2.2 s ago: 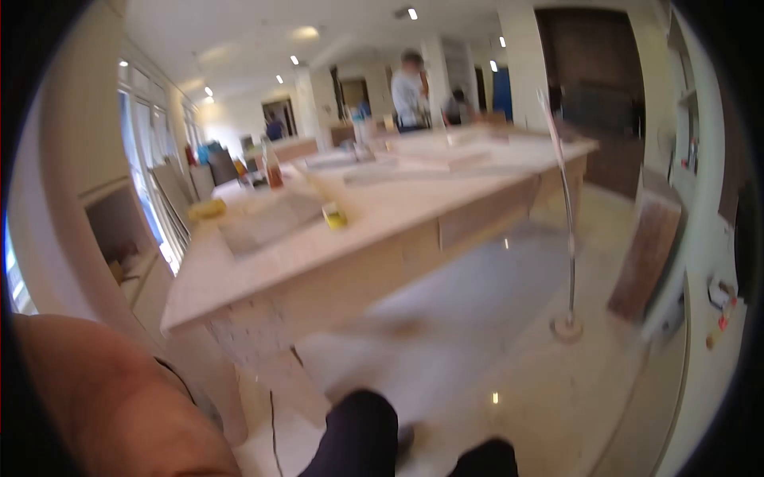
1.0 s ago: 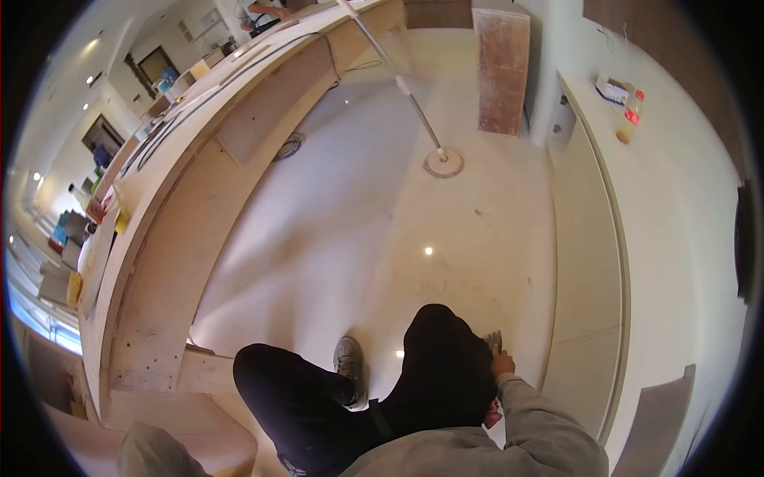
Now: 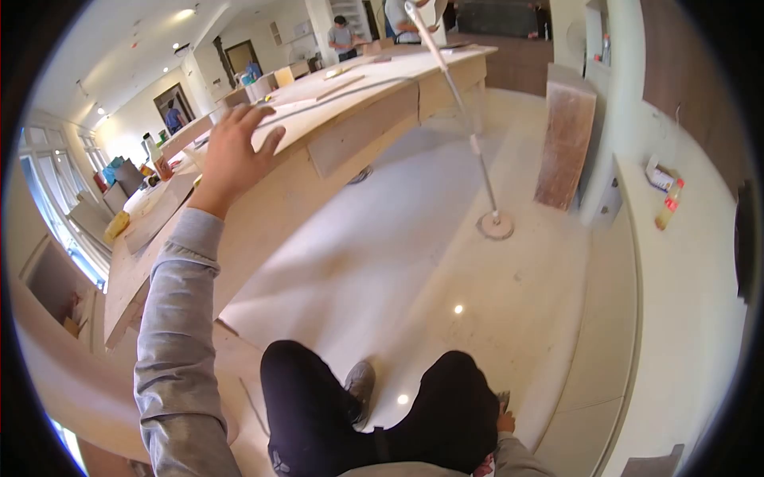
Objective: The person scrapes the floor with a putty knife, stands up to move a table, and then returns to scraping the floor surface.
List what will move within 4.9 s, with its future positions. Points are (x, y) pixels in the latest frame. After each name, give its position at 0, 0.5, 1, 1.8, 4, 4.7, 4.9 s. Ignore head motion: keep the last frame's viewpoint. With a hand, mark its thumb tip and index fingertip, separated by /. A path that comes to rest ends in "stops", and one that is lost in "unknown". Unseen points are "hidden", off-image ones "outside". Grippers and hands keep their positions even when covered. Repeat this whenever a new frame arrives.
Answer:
putty knife with black and yellow handle: (503, 404) (503, 405) (514, 413) (511, 402) (449, 361) (453, 369) (456, 379)
left hand: (276, 129)/(270, 113) (292, 137)/(269, 115) (302, 142)/(285, 119) (277, 151)/(261, 155) (307, 154)/(280, 134) (298, 146)/(272, 116) (296, 147)/(271, 116)
right hand: (497, 418)/(501, 403) (500, 415)/(503, 402) (510, 426)/(519, 416) (508, 408)/(514, 400) (450, 364)/(452, 363) (450, 376)/(452, 373) (453, 384)/(455, 381)

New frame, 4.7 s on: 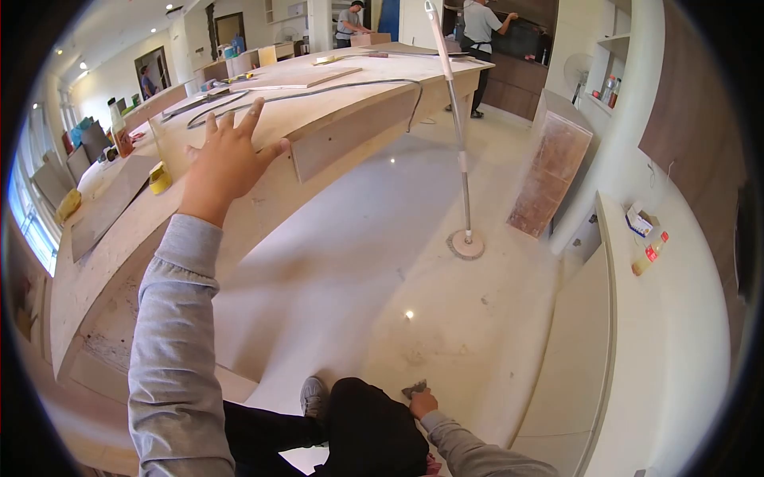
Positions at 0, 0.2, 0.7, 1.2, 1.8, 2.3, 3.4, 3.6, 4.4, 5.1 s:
putty knife with black and yellow handle: (417, 391) (419, 400) (410, 345) (410, 389) (399, 388) (415, 377) (440, 378) (442, 377) (435, 378) (441, 374)
left hand: (286, 144)/(259, 100) (284, 146)/(258, 100) (286, 149)/(267, 90) (354, 210)/(356, 157) (411, 366)/(404, 363) (420, 361)/(418, 366) (431, 372)/(431, 378) stops
right hand: (413, 398)/(415, 394) (416, 405)/(418, 402) (408, 351)/(412, 344) (408, 397)/(413, 393) (400, 394)/(404, 393) (422, 388)/(416, 375) (444, 392)/(442, 379) (445, 391)/(443, 378) (435, 392)/(433, 383) (444, 386)/(446, 373)

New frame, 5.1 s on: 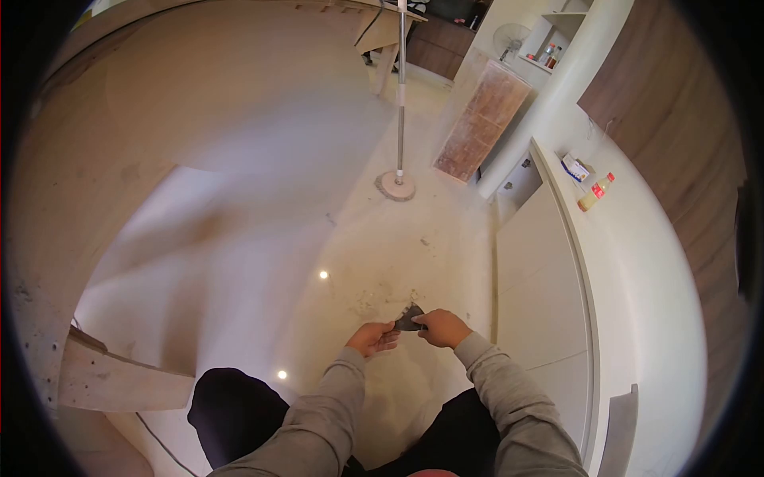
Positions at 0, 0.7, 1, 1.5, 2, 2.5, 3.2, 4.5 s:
left hand: (394, 323)/(395, 327) (391, 300)/(394, 305) (399, 299)/(402, 302) (392, 298)/(393, 302) (391, 301)/(389, 307) (395, 309)/(397, 309) (400, 294)/(402, 294) (406, 306)/(406, 315)
right hand: (422, 333)/(418, 318) (430, 330)/(416, 304) (431, 332)/(417, 305) (428, 334)/(417, 311) (429, 329)/(432, 316) (434, 328)/(437, 317) (438, 323)/(439, 313) (442, 336)/(445, 335)

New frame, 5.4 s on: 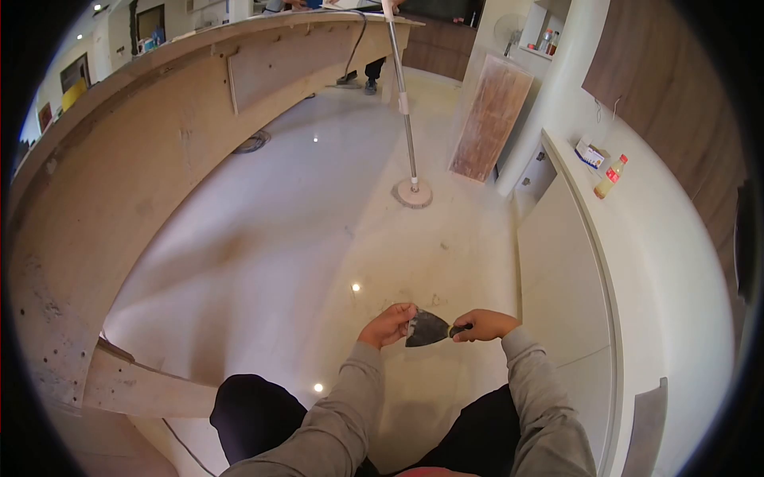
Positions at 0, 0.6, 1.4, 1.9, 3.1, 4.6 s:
left hand: (413, 307)/(413, 318) (407, 299)/(410, 307) (419, 305)/(416, 307) (418, 295)/(420, 299) (404, 291)/(405, 278) (419, 306)/(410, 296)
right hand: (454, 339)/(459, 338) (458, 332)/(458, 325) (458, 333)/(459, 325) (458, 330)/(459, 323) (457, 327)/(462, 324) (445, 333)/(448, 326)

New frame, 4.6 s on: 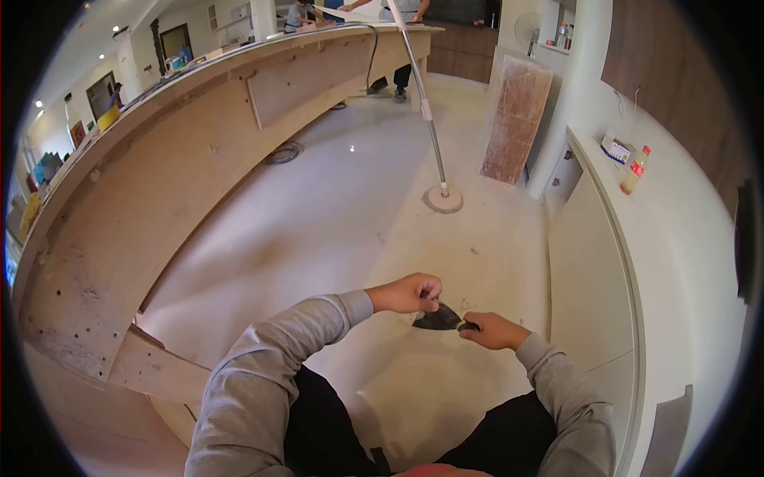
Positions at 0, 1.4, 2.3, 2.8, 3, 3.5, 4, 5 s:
putty knife with black and yellow handle: (446, 320) (449, 317) (449, 322) (420, 321) (449, 340) (454, 340) (458, 339) (440, 322)
left hand: (437, 307)/(427, 297) (429, 305)/(430, 296) (425, 279)/(428, 276) (479, 353)/(487, 347) (394, 407)/(400, 405) (396, 393)/(394, 392) (420, 251)/(421, 252) (329, 251)/(325, 244)
right hand: (463, 334)/(467, 328) (468, 332)/(473, 325) (468, 335)/(472, 328) (451, 339)/(458, 332) (465, 347)/(472, 342) (457, 346)/(463, 342) (476, 349)/(482, 342) (455, 337)/(456, 320)

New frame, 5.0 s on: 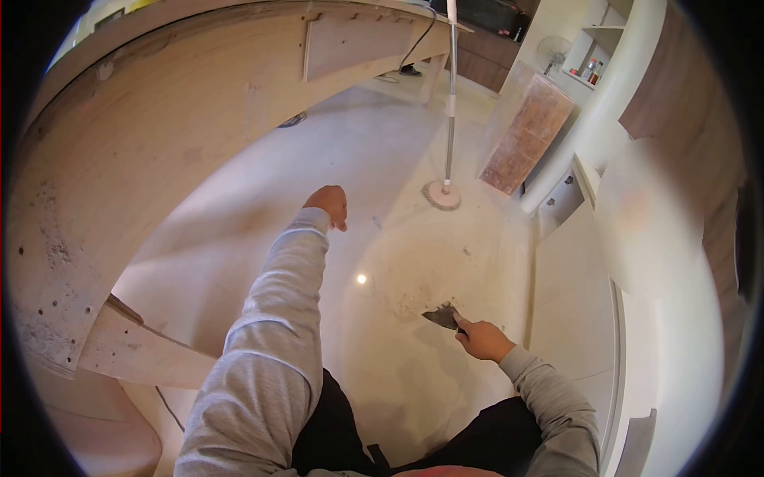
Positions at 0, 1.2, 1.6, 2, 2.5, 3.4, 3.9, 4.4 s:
putty knife with black and yellow handle: (446, 318) (407, 345) (394, 325) (383, 320) (395, 317) (400, 330) (393, 353) (396, 346)
left hand: (343, 229)/(339, 221) (342, 226)/(342, 218) (343, 231)/(342, 223) (333, 238)/(332, 227) (334, 233)/(334, 223) (379, 276)/(365, 271) (395, 337)/(391, 343) (395, 335)/(387, 335)
right hand: (460, 335)/(461, 318) (416, 365)/(409, 352) (391, 340)/(395, 332) (380, 332)/(385, 335) (391, 329)/(395, 330) (396, 337)/(400, 337) (412, 337)/(416, 340) (411, 327)/(402, 337)

